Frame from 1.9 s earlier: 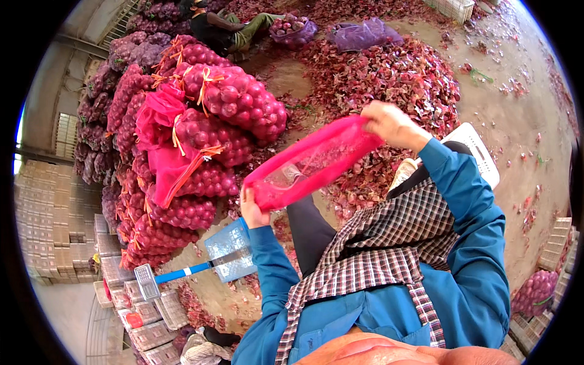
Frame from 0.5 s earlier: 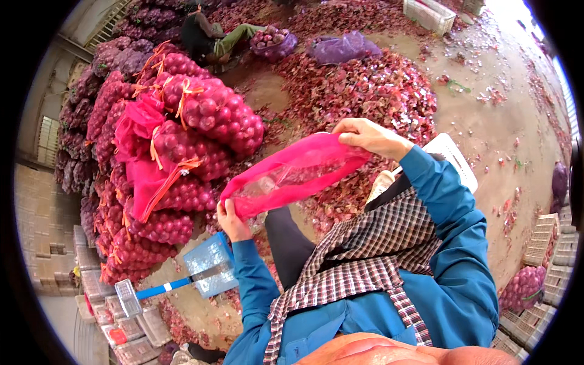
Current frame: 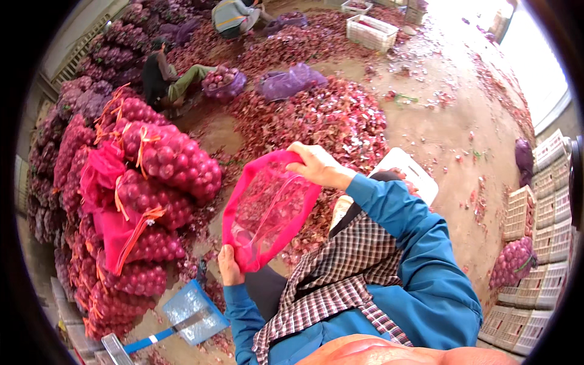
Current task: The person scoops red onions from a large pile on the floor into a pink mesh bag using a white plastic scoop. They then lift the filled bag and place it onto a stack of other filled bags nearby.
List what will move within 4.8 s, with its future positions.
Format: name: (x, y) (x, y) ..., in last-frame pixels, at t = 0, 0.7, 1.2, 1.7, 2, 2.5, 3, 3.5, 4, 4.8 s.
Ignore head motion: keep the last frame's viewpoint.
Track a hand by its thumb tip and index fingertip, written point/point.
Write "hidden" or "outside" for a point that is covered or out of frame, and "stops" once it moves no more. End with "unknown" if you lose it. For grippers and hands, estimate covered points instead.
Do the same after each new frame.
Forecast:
pink mesh bag with rolled rim: (270, 210) (270, 212) (258, 225) (251, 213) (254, 213) (263, 220) (260, 225) (263, 214) (263, 218) (255, 235)
left hand: (226, 245)/(234, 241) (208, 252)/(221, 244) (199, 252)/(195, 253) (190, 240)/(186, 235) (196, 238)/(189, 234) (204, 242)/(211, 234) (199, 245)/(210, 244) (210, 245)/(212, 240) (210, 247)/(205, 244) (180, 249)/(194, 240)
right hand: (289, 167)/(290, 153) (297, 157)/(298, 149) (303, 216)/(290, 207) (294, 195)/(290, 184) (302, 192)/(299, 182) (303, 200)/(296, 186) (304, 210)/(304, 206) (304, 187)/(303, 176) (294, 180)/(300, 174) (288, 206)/(302, 209)

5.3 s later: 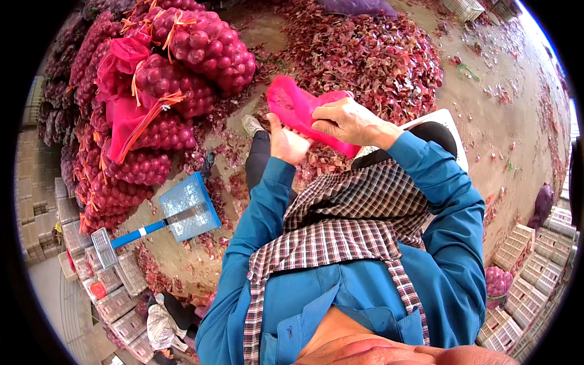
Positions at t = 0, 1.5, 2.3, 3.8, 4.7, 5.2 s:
pink mesh bag with rolled rim: (308, 114) (277, 108) (260, 110) (286, 144) (272, 162) (295, 129)
left hand: (267, 116)/(301, 112) (251, 110)/(253, 101) (235, 118)/(244, 110) (223, 157)/(231, 155) (215, 155)/(223, 151) (278, 123)/(293, 123)
right hand: (317, 125)/(320, 120) (330, 88)/(332, 88) (310, 136)/(296, 106) (329, 136)/(315, 126) (326, 176)/(319, 157) (328, 144)/(324, 134)

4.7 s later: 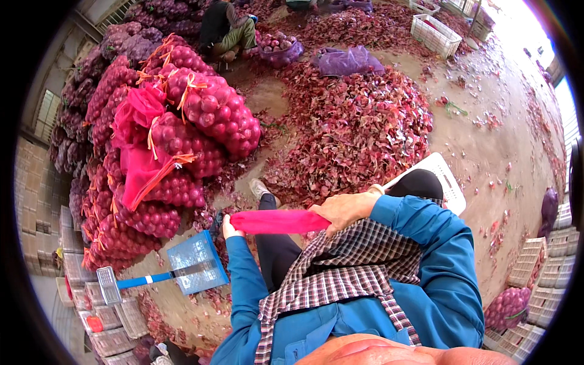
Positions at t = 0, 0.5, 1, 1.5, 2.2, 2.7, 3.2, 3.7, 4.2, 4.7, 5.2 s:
pink mesh bag with rolled rim: (278, 222) (299, 191) (305, 188) (301, 166) (174, 88) (168, 90) (162, 93) (156, 95) stops
pink mesh bag with orange drawstring: (144, 173) (144, 173) (144, 173) (144, 173) (144, 173) (144, 173) (154, 178) (244, 176) (305, 177) (326, 185) (320, 197)
left hand: (225, 214)/(233, 211) (282, 186)/(296, 185) (303, 194)/(289, 183) (306, 191)/(298, 172) (258, 162)/(257, 158) (243, 159)/(246, 155) (252, 162)/(252, 161) (315, 188)/(317, 184) (334, 187)/(325, 174) (302, 183)/(306, 184) (293, 198)/(292, 197)
right hand: (326, 231)/(319, 215) (327, 203)/(323, 194) (314, 185)/(312, 172) (303, 179)/(300, 171) (146, 82)/(146, 82) (171, 171)/(168, 171) (177, 156)/(184, 154) (309, 169)/(305, 163) (324, 174)/(325, 168) (331, 144)/(327, 142) (333, 152)/(327, 149)

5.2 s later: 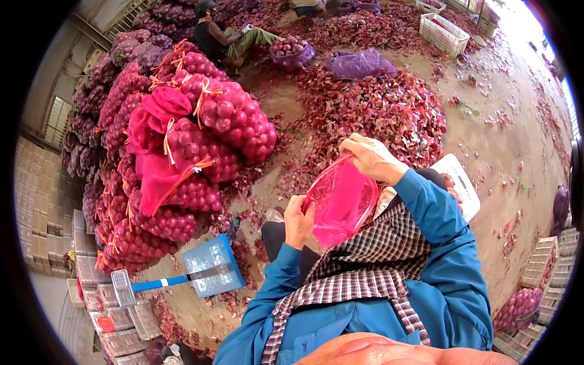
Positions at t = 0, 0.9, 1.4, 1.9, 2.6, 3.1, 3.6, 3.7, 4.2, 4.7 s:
pink mesh bag with orange drawstring: (341, 201) (363, 179) (314, 201) (330, 197) (340, 183) (347, 185) (331, 189) (325, 194) (328, 184) (325, 188)
left hand: (313, 202)/(312, 201) (293, 217)/(291, 211) (234, 207)/(234, 204) (236, 220)/(248, 215) (260, 204)/(259, 199) (274, 208)/(277, 206) (249, 201)/(246, 197) (245, 203)/(245, 200) stops
right hand: (353, 156)/(347, 152) (409, 114)/(403, 107) (358, 153)/(353, 157) (382, 135)/(378, 137) (386, 125)/(383, 120) (401, 117)/(397, 111) (382, 142)/(375, 140) (374, 149)/(371, 149) (391, 125)/(389, 128) (380, 148)/(379, 140)

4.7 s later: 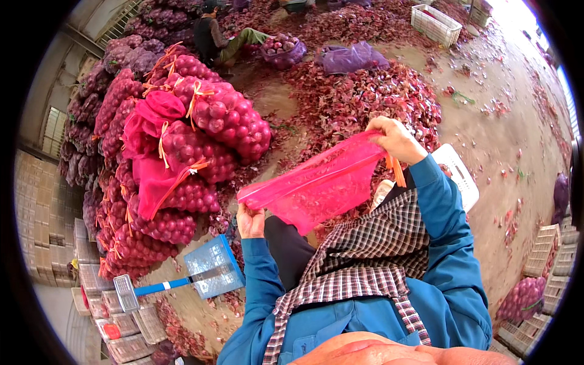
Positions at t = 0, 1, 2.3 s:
pink mesh bag with orange drawstring: (318, 182) (334, 171) (327, 175)
left hand: (238, 198)/(241, 195) (256, 195)/(256, 192) (257, 197)/(259, 190)
right hand: (371, 139)/(370, 132) (387, 112)/(383, 113) (374, 125)/(373, 132)

